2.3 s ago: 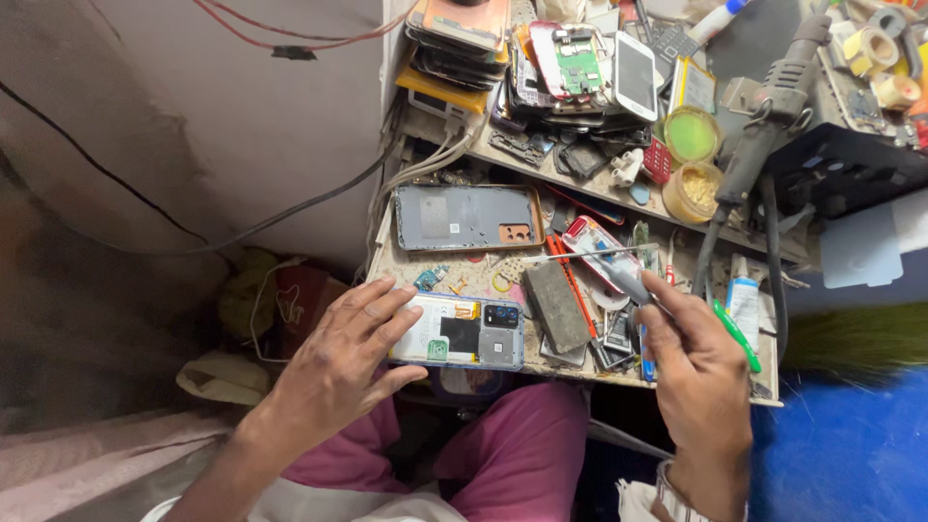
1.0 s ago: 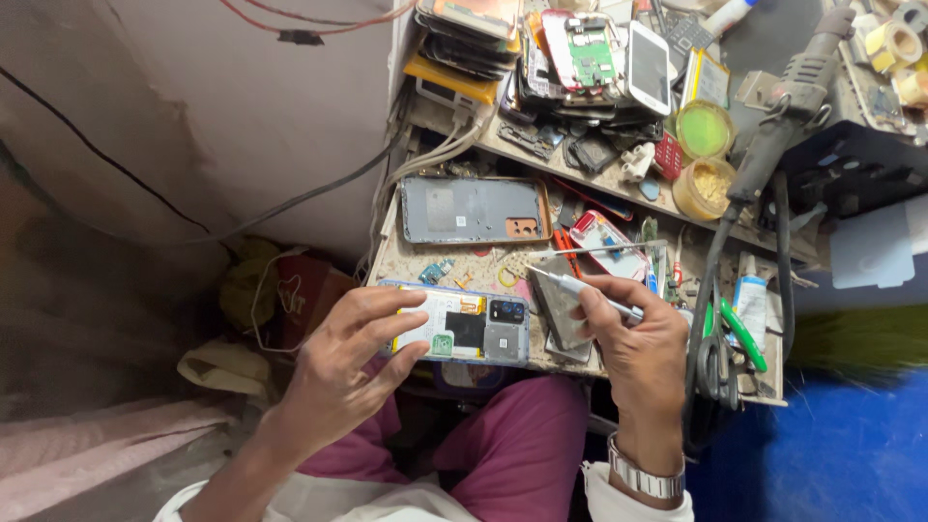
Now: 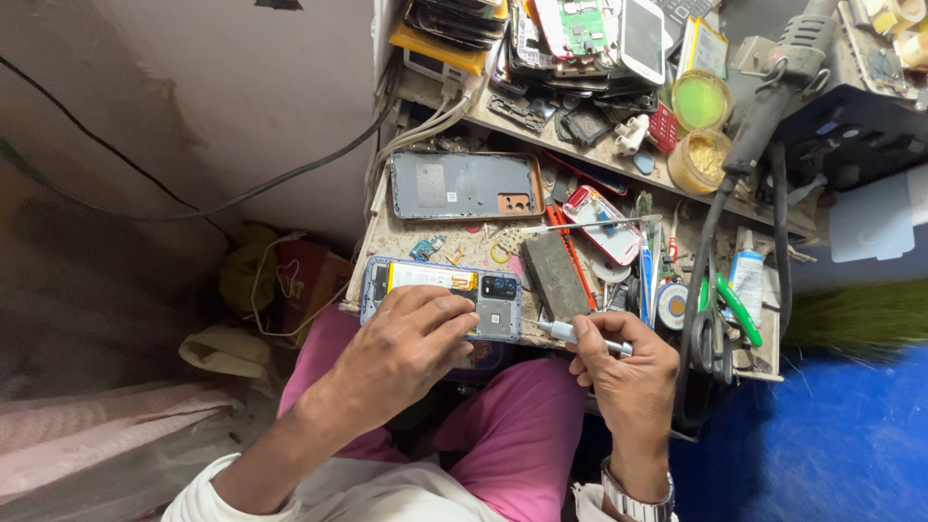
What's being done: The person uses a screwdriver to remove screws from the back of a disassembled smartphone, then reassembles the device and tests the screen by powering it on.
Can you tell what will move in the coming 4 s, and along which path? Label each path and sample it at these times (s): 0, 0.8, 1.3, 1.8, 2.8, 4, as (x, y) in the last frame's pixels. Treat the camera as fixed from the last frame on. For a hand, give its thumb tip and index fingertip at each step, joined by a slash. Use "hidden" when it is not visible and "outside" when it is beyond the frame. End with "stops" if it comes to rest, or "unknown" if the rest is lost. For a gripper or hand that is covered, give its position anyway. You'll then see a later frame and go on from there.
small precision screwdriver with silver-grey handle: (583, 338) (584, 299) (564, 290) (552, 280) (531, 274) (526, 256)
right hand: (580, 318)/(578, 323) (582, 281)/(581, 289) (560, 270)/(560, 278) (540, 266)/(549, 265) (536, 277)/(518, 272) (517, 265)/(519, 212)

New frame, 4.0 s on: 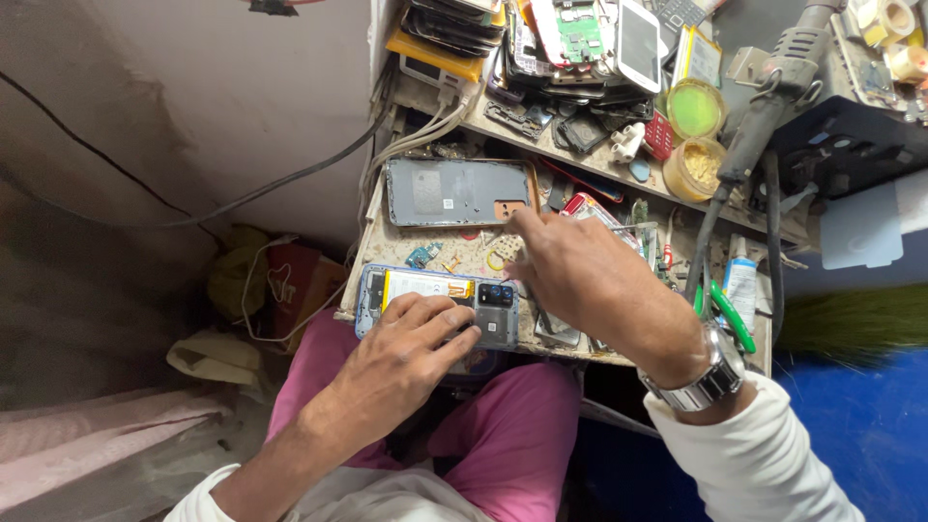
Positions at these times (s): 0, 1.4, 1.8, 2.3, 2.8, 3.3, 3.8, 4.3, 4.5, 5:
small precision screwdriver with silver-grey handle: (522, 262) (524, 257) (526, 258) (525, 259) (534, 256) (509, 205) (568, 264) (566, 290) stops
left hand: (445, 357)/(470, 331) (445, 357)/(469, 332) (446, 357)/(469, 329) (448, 356)/(470, 329) (448, 358)/(471, 330) (451, 359)/(473, 329) (452, 358)/(470, 326) (506, 299)/(503, 270) (499, 294)/(501, 276) (497, 295)/(494, 277)
right hand: (513, 271)/(515, 219) (499, 274)/(500, 214) (506, 274)/(509, 213) (506, 274)/(501, 212) (514, 270)/(522, 240) (497, 210)/(502, 196) (558, 267)/(562, 254) (572, 289)/(569, 280) (565, 291)/(564, 283) (554, 298)/(559, 286)

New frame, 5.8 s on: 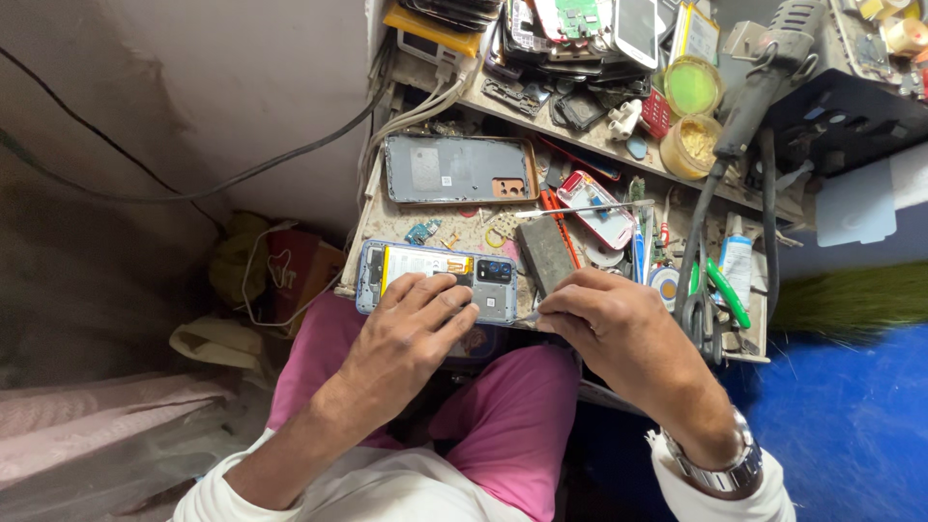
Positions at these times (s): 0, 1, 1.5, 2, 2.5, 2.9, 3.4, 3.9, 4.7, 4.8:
small precision screwdriver with silver-grey handle: (539, 315) (524, 304) (529, 299) (528, 302) (529, 294) stops
right hand: (546, 323)/(543, 311) (520, 312)/(538, 300) (526, 318)/(534, 277) (519, 310)/(516, 264) (531, 308)/(538, 271) (527, 311)/(532, 268) (525, 312)/(515, 251) (522, 310)/(530, 270) (520, 316)/(515, 261) (525, 312)/(528, 265)

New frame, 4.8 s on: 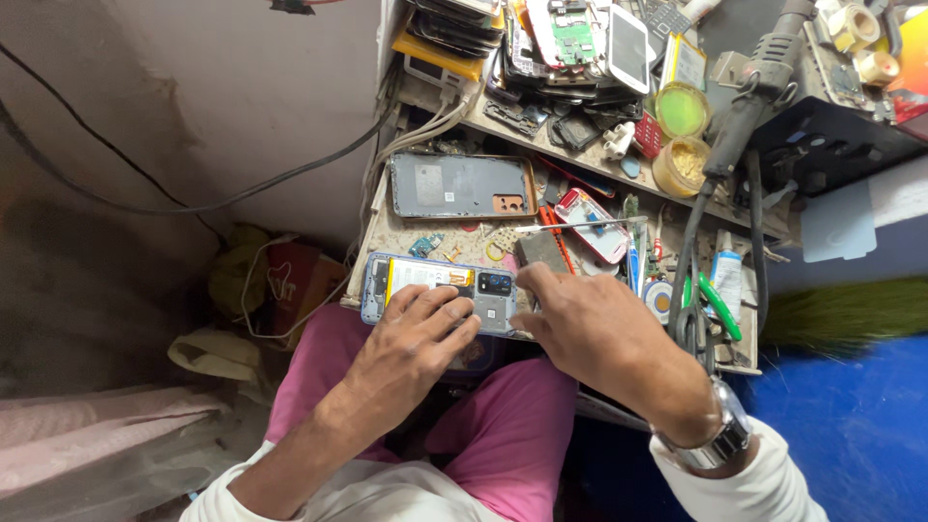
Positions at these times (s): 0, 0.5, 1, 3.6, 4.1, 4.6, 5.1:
small precision screwdriver with silver-grey handle: (528, 307) (528, 309) (529, 312) (530, 212) (522, 211) (570, 271) (568, 283)
right hand: (523, 325)/(526, 279) (520, 328)/(527, 281) (521, 324)/(516, 269) (514, 218)/(518, 202) (506, 217)/(507, 201) (567, 281)/(572, 262) (575, 298)/(578, 278)

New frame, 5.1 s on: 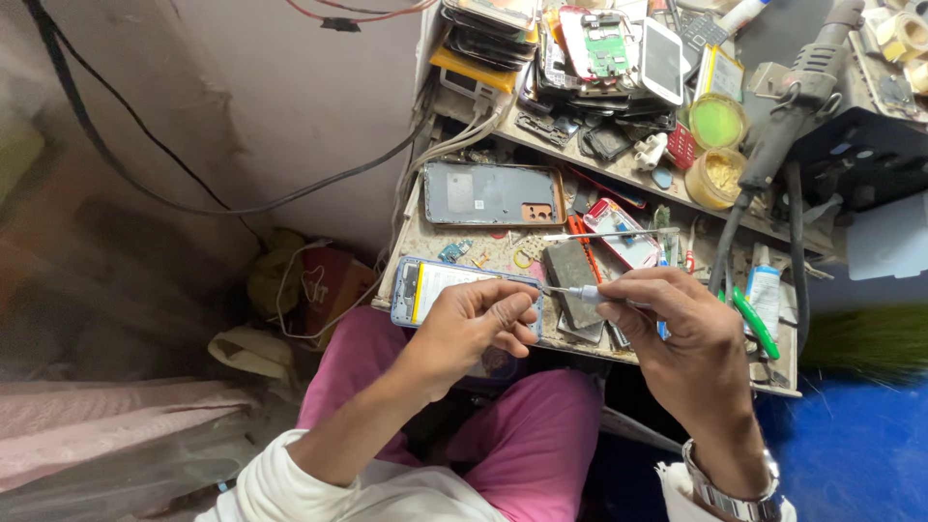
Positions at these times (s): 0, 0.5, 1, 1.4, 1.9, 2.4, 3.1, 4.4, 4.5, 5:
small precision screwdriver with silver-grey handle: (594, 293) (586, 297) (588, 295) (583, 294) (578, 281) (569, 282) (559, 275) (560, 270) (561, 267) (560, 259)
left hand: (523, 298)/(540, 297) (523, 290)/(537, 300) (512, 282)/(536, 285) (512, 282)/(535, 287) (502, 365)/(520, 332) (502, 368)/(519, 337) (498, 371)/(518, 339) (490, 368)/(514, 336) stops
right hand: (602, 308)/(605, 288) (591, 307)/(596, 290) (592, 306)/(596, 288) (585, 308)/(590, 287) (573, 285)/(572, 275) (565, 283)/(562, 277) (560, 273)/(570, 248) (553, 277)/(557, 233) (554, 270)/(568, 243) (552, 273)/(563, 239)

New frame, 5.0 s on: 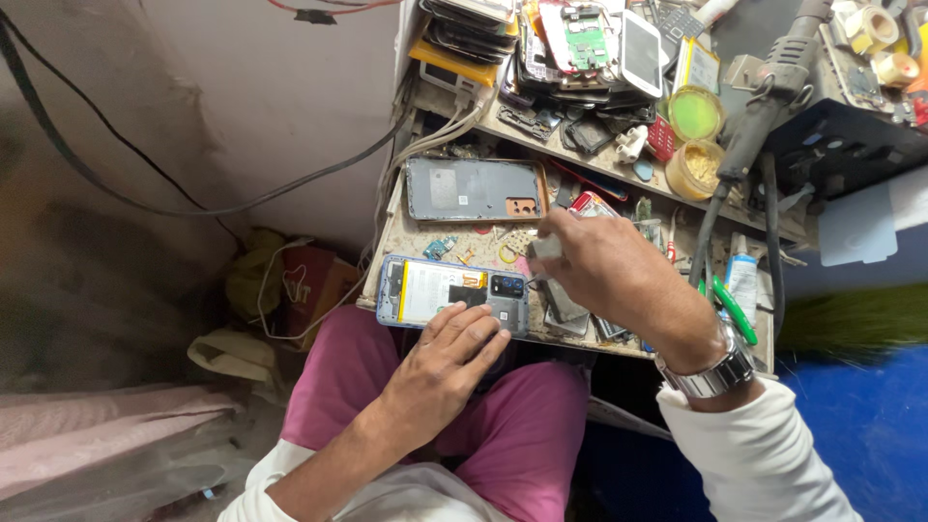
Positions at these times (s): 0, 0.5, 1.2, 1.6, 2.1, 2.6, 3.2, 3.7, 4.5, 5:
small precision screwdriver with silver-grey handle: (545, 252) (564, 206) (543, 206) (562, 264) (557, 279) (558, 277) (560, 279) (563, 280) (573, 290) (559, 283)
left hand: (478, 364)/(504, 330) (478, 363)/(504, 330) (488, 359)/(505, 331) (477, 287)/(482, 240) (504, 293)/(508, 265) (500, 291)/(505, 275) (500, 288)/(504, 275) (492, 290)/(495, 275) (489, 398)/(507, 372) (491, 400)/(506, 380)
right hand: (538, 266)/(548, 232) (553, 213)/(555, 193) (531, 209)/(535, 193) (562, 261)/(551, 250) (569, 270)/(557, 275) (570, 270)/(558, 274) (569, 275)/(561, 272) (564, 285)/(562, 268) (570, 295)/(570, 280) (556, 291)/(555, 275)

